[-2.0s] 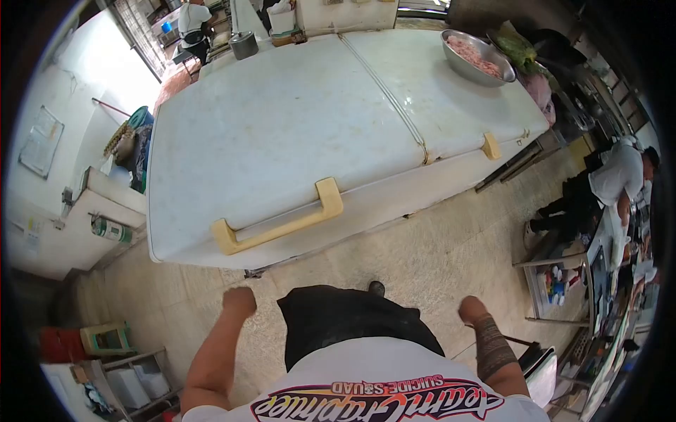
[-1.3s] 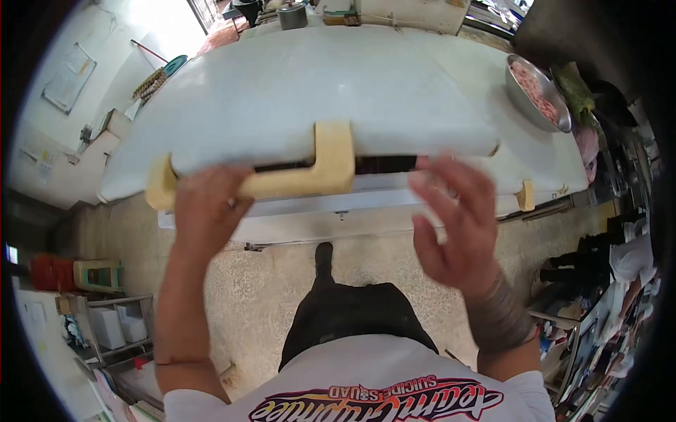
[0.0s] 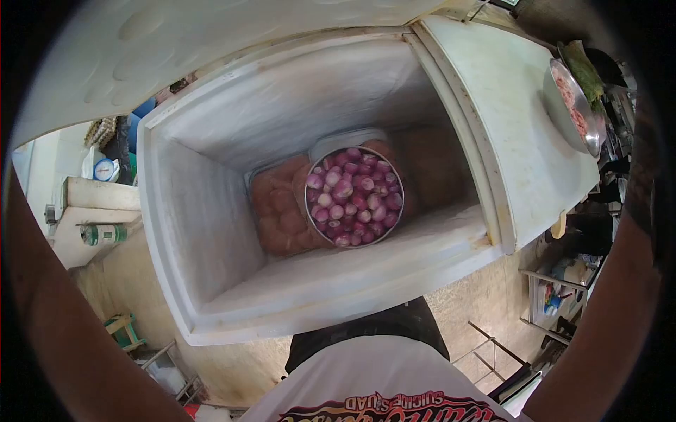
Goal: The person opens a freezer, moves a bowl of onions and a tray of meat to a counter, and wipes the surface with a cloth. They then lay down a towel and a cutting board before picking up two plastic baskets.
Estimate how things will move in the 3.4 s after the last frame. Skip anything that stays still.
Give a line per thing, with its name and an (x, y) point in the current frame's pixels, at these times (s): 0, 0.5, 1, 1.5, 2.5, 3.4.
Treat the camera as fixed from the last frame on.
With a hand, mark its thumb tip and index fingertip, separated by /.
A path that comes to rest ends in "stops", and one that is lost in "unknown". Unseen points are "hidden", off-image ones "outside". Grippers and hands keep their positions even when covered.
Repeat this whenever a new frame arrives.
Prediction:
large white freezer lid: hidden hidden outside outside (557, 4) outside
empty rectangular aluminum tray: hidden hidden (526, 405) (526, 405) (525, 410) (559, 386)

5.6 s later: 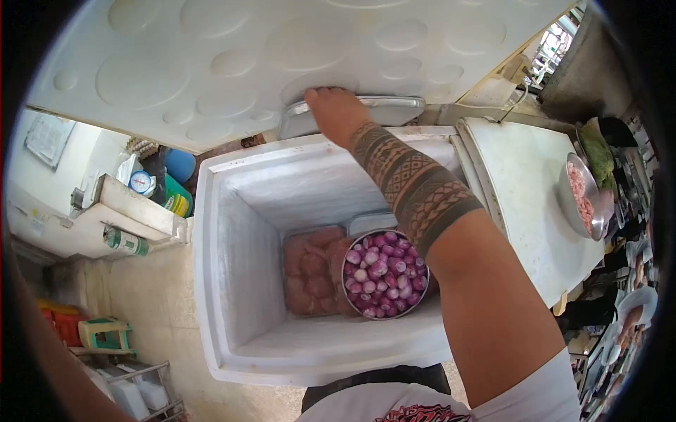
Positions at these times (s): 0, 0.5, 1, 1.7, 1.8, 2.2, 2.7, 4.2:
large white freezer lid: hidden hidden (243, 66) (220, 73) stops
metal bowl of peeled red onions: (384, 274) (384, 274) (384, 274) (385, 274) (384, 274) (385, 274) (403, 250) (542, 202)

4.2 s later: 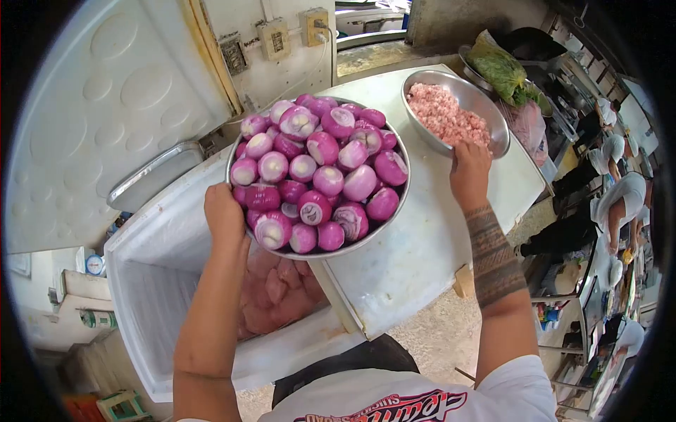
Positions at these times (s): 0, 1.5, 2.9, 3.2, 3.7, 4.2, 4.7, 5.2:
metal bowl of peeled red onions: (318, 175) (337, 146) stops
tray piled with large raw meat cuts: hidden (281, 285) (268, 290) (232, 284) (261, 319) (406, 323) (478, 261) (488, 216)
steel bowl of minced meat: (454, 114) hidden hidden (452, 89) stops
left hand: (225, 184)/(236, 187) (216, 298)/(214, 299) (209, 294)/(221, 295) (162, 298)/(174, 296) (154, 335)/(167, 324) (321, 314)/(323, 306) (434, 301)/(436, 262) (455, 247)/(447, 210)
right hand: (456, 155)/(456, 148) (307, 254)/(317, 254) (294, 255)/(300, 260) (241, 269)/(267, 262) (313, 373)/(342, 353) (485, 370)/(485, 368) (524, 324)/(517, 325) (523, 278)/(518, 279)

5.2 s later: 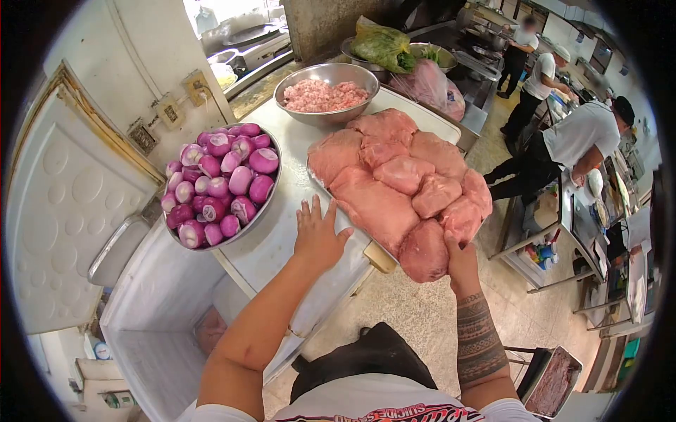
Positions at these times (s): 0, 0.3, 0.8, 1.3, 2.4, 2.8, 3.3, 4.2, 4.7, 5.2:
metal bowl of peeled red onions: (220, 187) (220, 187) (220, 187) (215, 195) (165, 300) (193, 313) (238, 310) stops
tray piled with large raw meat cuts: (401, 188) (395, 170) (398, 161) stops
left hand: (350, 231)/(330, 201) (334, 239)/(320, 213) (164, 234)/(168, 235) (171, 232)/(170, 224) (134, 330)/(132, 317) (169, 342)/(168, 333) (211, 330)/(212, 323) (218, 326)/(219, 322) (203, 336)/(206, 330) (232, 419)/(239, 414)
right hand: (447, 233)/(451, 237) (445, 205)/(446, 208) (440, 194)/(449, 183) (279, 167)/(276, 161) (188, 249)/(190, 256) (212, 276)/(215, 279) (268, 284)/(271, 285) (260, 281)/(266, 275) (205, 274)/(209, 265) (212, 348)/(203, 337)

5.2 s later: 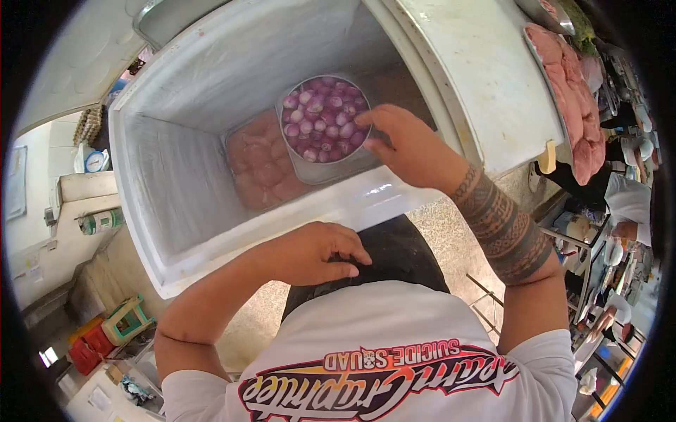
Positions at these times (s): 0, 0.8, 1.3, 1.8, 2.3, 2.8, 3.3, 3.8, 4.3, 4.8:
large white freezer lid: (84, 47) (84, 47) hidden hidden hidden (254, 85) (306, 147) (457, 236) stops
empty rectangular aluminum tray: (174, 16) (174, 16) outside outside (622, 200) (562, 329) (559, 316) (548, 293) (556, 354) (549, 369)
left hand: (354, 273)/(366, 264) (259, 269)/(265, 232) unknown
right hand: (371, 143)/(363, 121) (386, 178)/(370, 146) unknown

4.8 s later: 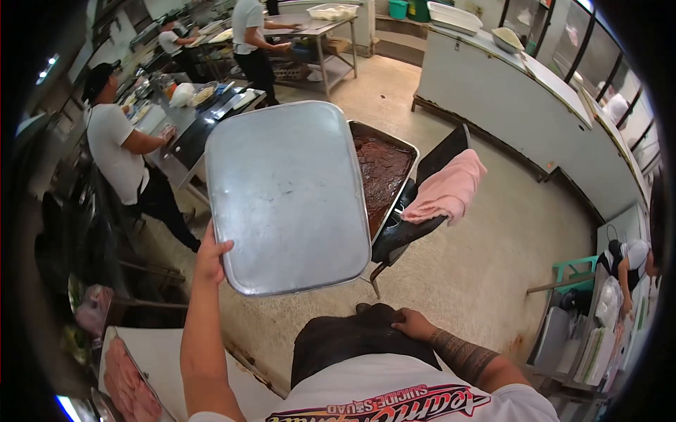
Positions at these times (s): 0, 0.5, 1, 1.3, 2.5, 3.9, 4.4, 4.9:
tray piled with large raw meat cuts: (129, 385) (129, 385) (129, 385) (129, 385) (137, 400) (478, 355) (570, 255) (555, 164)
empty rectangular aluminum tray: (287, 197) (347, 178) (351, 186) (358, 182) stops
left hand: (234, 246)/(226, 214) (300, 177)/(310, 160) (303, 181)/(298, 165) (269, 230)/(260, 218) outside (392, 379)/(385, 371) (537, 238)/(524, 239) (525, 150)/(513, 156)
right hand: (392, 325)/(393, 314) (384, 315)/(389, 311) (344, 269)/(347, 262) (314, 273)/(312, 266) (154, 388)/(154, 388) (542, 354)/(533, 334) (597, 293)/(588, 288) (585, 193)/(578, 195)

